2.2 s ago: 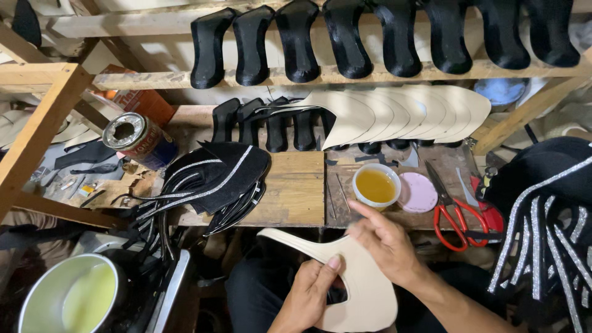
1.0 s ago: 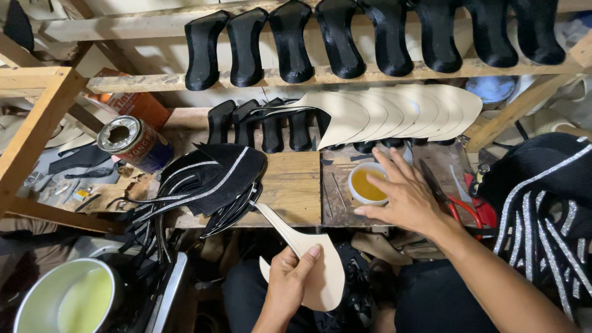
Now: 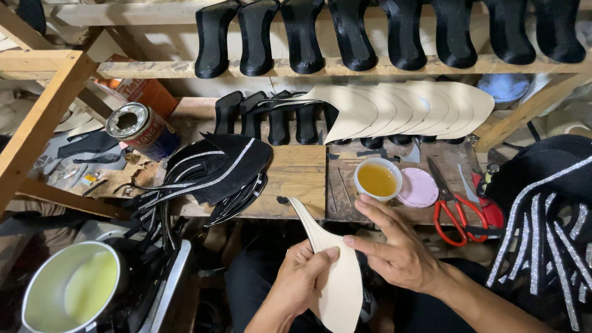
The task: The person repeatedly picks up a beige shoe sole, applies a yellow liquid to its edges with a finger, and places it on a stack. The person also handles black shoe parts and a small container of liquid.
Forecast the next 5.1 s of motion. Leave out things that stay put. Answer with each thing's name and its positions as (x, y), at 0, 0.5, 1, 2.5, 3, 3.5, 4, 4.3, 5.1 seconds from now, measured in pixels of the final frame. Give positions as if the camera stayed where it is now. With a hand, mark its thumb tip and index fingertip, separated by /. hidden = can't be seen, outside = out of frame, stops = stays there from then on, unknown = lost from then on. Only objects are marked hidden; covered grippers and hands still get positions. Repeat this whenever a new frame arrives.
beige shoe upper with black back and strap: (339, 273) (330, 267) (339, 274) (333, 265) (333, 262) (342, 270) (331, 265) (325, 260) (318, 242)
left hand: (333, 251)/(342, 248) (316, 237)/(326, 231) (336, 265)/(338, 257) (325, 253)/(328, 241) (327, 267)/(333, 254) (332, 275)/(341, 257) (327, 277)/(337, 260) (321, 272)/(333, 260) (318, 249)/(327, 242)
right hand: (370, 251)/(346, 241) (370, 257)/(352, 254) (360, 209)/(366, 182) (366, 276)/(352, 249) (378, 207)/(385, 196) (369, 258)/(344, 247) (374, 274)/(357, 254) (369, 260)/(348, 253) (369, 256)/(352, 248)

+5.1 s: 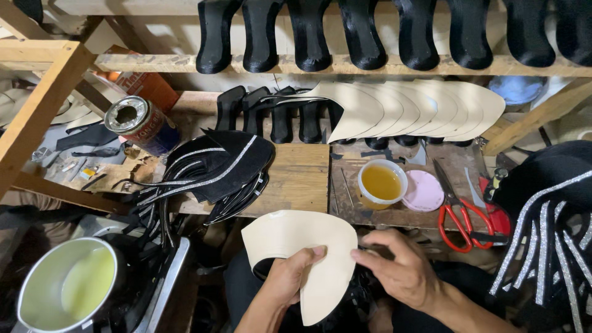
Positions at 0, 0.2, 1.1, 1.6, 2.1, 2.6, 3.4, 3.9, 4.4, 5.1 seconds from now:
beige shoe upper with black back and strap: (319, 242) (302, 230) (314, 235) (309, 227) (300, 220) (296, 217) (330, 253) (294, 119) (340, 107) (339, 104)
left hand: (319, 250)/(329, 242) (308, 241)/(319, 236) (327, 244)/(332, 232) (328, 241)/(333, 232) (329, 246)/(340, 247) (326, 235)/(339, 241) (345, 287)/(338, 293) (247, 209)/(240, 190) (291, 254)/(288, 241) (244, 204)/(238, 190)
right hand: (372, 260)/(355, 251) (375, 243)/(364, 235) (367, 255)/(352, 241) (361, 269)/(356, 235) (367, 270)/(349, 261) (360, 276)/(346, 270) (363, 240)/(343, 200) (325, 126)/(325, 96) (356, 104)/(364, 86) (408, 193)/(405, 174)

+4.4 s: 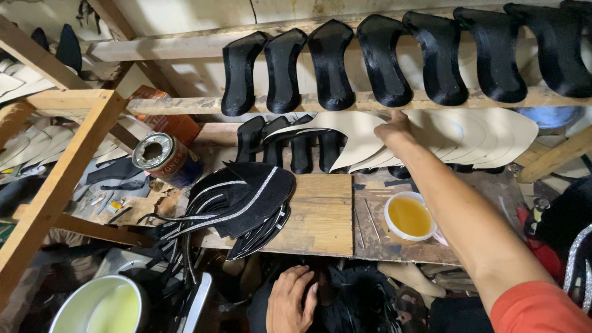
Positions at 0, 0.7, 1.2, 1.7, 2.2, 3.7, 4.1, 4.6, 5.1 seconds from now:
beige shoe upper with black back and strap: (259, 192) (259, 192) (255, 188) (247, 178) (374, 296) (354, 306) (357, 301) (368, 313) (361, 308)
left hand: (314, 287)/(310, 273) (266, 236)/(260, 222) (251, 219)/(233, 197) (257, 220)/(246, 212) (323, 280)/(315, 272) (339, 278)/(347, 277) (338, 274)/(349, 273) (354, 283)/(366, 279) (339, 270)/(351, 264)
right hand: (374, 129)/(382, 111) (436, 222)/(432, 202) (454, 269)/(448, 247) (430, 275)/(426, 253) (380, 281)/(378, 233) (392, 233)/(402, 199) (410, 249)/(416, 256) (393, 289)/(371, 278) (393, 301)/(375, 300)

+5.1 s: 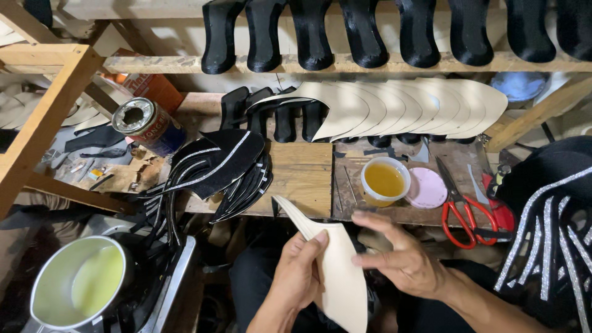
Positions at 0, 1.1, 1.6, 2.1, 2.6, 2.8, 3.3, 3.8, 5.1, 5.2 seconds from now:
beige shoe upper with black back and strap: (340, 268) (339, 265) (338, 267) (330, 258) (336, 260) (339, 264) (339, 266) (335, 268) (312, 233) (305, 227)
left hand: (321, 235)/(332, 230) (332, 250)/(338, 245) (329, 249)/(337, 245) (331, 270)/(337, 259) (329, 266)/(337, 254) (330, 271)/(337, 256) (329, 275)/(337, 257) (328, 278)/(337, 265) (319, 247)/(323, 237) (318, 246)/(323, 238)
right hand: (370, 262)/(353, 260) (383, 245)/(377, 240) (371, 257)/(354, 259) (365, 266)/(349, 231) (377, 210)/(381, 182) (387, 216)/(392, 213) (381, 269)/(364, 268) (373, 265)/(353, 255) (390, 210)/(389, 194) (389, 207)/(393, 193)

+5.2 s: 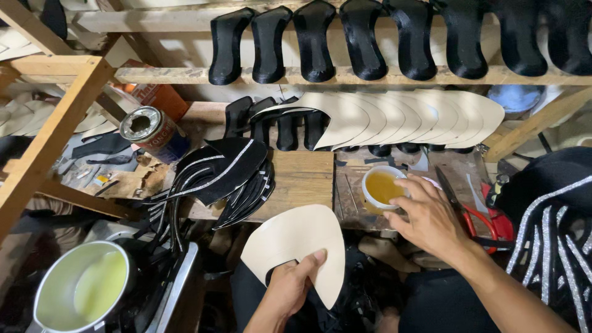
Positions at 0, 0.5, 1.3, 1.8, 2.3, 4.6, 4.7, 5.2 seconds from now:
beige shoe upper with black back and strap: (307, 236) (310, 235) (310, 231) (301, 226) (306, 229) (319, 116) stops
left hand: (319, 254)/(324, 247) (324, 249)/(332, 245) (336, 260)/(347, 260) (331, 249)/(344, 251) (334, 255)/(349, 257) (426, 331)/(433, 288) (376, 258)/(374, 230) (234, 191)/(215, 167)
right hand: (390, 216)/(394, 203) (361, 269)/(343, 252) (362, 267)/(354, 245) (368, 270)/(352, 260) (370, 259)/(353, 255) (409, 175)/(410, 152) (426, 190)/(428, 167) (435, 213)/(440, 189)

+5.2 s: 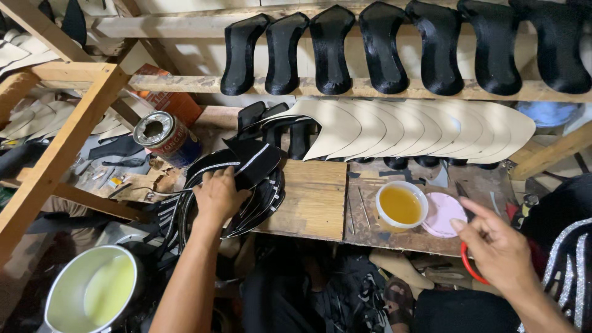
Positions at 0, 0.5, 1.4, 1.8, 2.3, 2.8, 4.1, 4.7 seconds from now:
beige shoe upper with black back and strap: (250, 164) (306, 249) (335, 256) (349, 274) (366, 286) (365, 282) (355, 281) (352, 279)
left hand: (247, 195)/(229, 170) (304, 220)/(295, 216) (325, 239)/(332, 236) (337, 246)/(347, 244) (358, 262)/(368, 258) (351, 253)/(362, 248) (351, 271)/(362, 268) (344, 266)/(354, 261)
right hand: (456, 228)/(462, 203) (401, 236)/(397, 204) (389, 221)/(400, 190) (405, 234)/(410, 233) (392, 261)/(372, 248) (396, 273)/(378, 265) (396, 284)/(376, 268) (394, 280)/(377, 280)

